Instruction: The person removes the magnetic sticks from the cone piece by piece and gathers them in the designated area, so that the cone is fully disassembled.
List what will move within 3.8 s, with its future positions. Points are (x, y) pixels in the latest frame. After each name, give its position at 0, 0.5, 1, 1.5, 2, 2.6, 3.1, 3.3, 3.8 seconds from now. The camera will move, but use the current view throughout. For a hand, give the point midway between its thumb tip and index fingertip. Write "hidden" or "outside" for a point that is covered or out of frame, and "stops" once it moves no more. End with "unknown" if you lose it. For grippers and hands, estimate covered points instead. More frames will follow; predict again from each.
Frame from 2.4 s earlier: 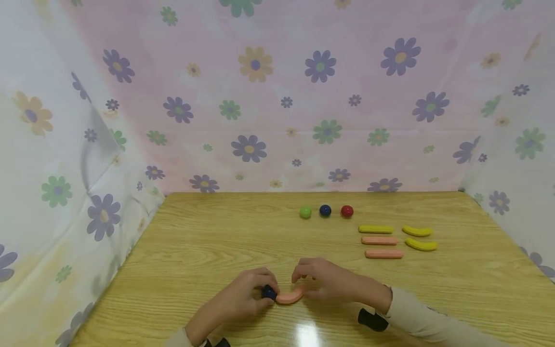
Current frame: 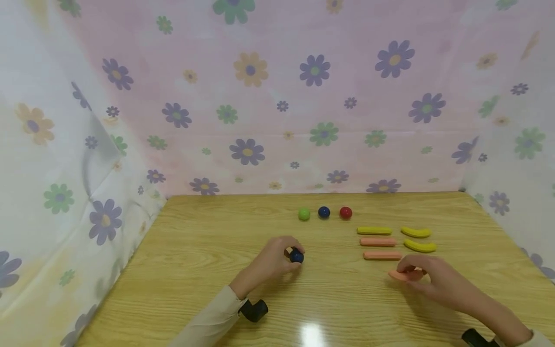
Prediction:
dark blue magnetic ball: (297, 256) (300, 242) (302, 232) stops
curved pink magnetic stick: (405, 277) (418, 267) (426, 262) (429, 262) (430, 261) (428, 262) stops
left hand: (308, 261) (312, 247) (315, 237) (317, 233) (318, 230) (317, 229) (314, 230) stops
right hand: (406, 281) (418, 269) (423, 265) (429, 263) stops

